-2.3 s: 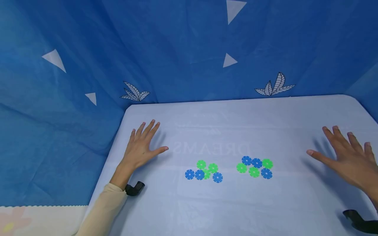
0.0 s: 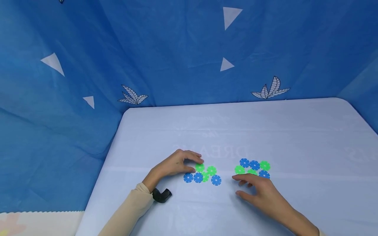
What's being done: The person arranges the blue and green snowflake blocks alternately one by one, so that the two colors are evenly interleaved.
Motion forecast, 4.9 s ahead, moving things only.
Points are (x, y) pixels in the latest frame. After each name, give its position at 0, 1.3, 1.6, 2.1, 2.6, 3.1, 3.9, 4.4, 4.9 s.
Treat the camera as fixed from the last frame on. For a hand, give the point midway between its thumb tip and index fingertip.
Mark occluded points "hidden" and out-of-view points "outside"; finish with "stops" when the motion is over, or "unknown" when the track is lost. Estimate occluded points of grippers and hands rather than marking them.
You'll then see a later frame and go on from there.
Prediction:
green snowflake block: (200, 168) (199, 168) (200, 168) (199, 166) (198, 157) (199, 144) (195, 139) stops
left hand: (199, 170) (201, 170) (201, 170) (200, 168) (199, 158) (199, 146) (195, 139) stops
right hand: (235, 189) (216, 185) (216, 183) (216, 184) (215, 187) (215, 188) stops

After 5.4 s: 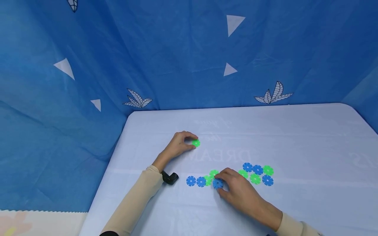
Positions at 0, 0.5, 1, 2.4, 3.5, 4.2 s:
blue snowflake block: (218, 184) (212, 168) (207, 154) (204, 144) stops
right hand: (217, 186) (211, 169) (206, 155) (204, 145) (207, 149) (212, 176)

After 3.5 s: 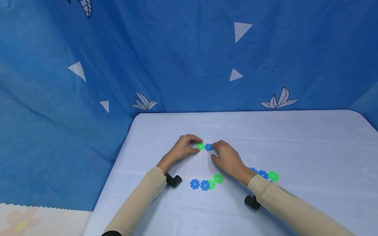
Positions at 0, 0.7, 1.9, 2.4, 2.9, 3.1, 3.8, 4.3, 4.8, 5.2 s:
green snowflake block: (219, 178) (219, 178) (221, 179) (222, 181) (221, 179) (222, 176) (218, 156) (217, 151) stops
right hand: (212, 152) (216, 180) (219, 183) (219, 184) (220, 183) (220, 179) (217, 159) (215, 153) stops

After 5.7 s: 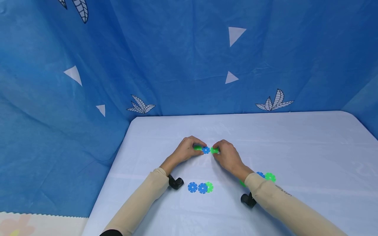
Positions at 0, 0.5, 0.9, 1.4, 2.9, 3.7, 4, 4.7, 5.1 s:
blue snowflake block: (193, 187) (193, 187) (193, 187) (193, 187) (192, 188) (192, 190) (196, 186) (208, 175) (217, 166)
left hand: (205, 151) (205, 151) (205, 151) (205, 151) (205, 151) (205, 151) (205, 151) (209, 151) (213, 151)
right hand: (213, 153) (213, 153) (215, 152) (217, 156) (191, 190) (190, 193) (194, 187) (206, 177) (216, 167)

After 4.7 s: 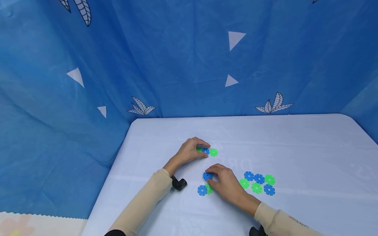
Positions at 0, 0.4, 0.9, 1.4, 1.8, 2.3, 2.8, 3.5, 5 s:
blue snowflake block: (207, 176) (216, 167) (221, 158) (223, 154) stops
right hand: (206, 178) (215, 169) (220, 159) (223, 154) (222, 154) (222, 154) (223, 154) (213, 170) (213, 195)

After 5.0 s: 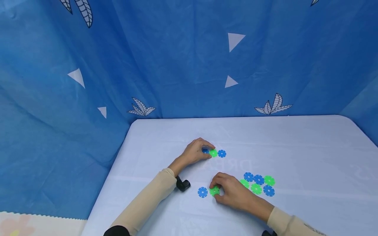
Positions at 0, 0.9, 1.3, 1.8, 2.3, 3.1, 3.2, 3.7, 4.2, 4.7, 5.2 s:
green snowflake block: (214, 191) (216, 193) (217, 193) (218, 191) (225, 176) (231, 156) stops
left hand: (213, 154) (221, 154) stops
right hand: (212, 195) (215, 196) (215, 197) (217, 194) (224, 178) (230, 158) (231, 157) (230, 156) (226, 157) (211, 179) (203, 194)

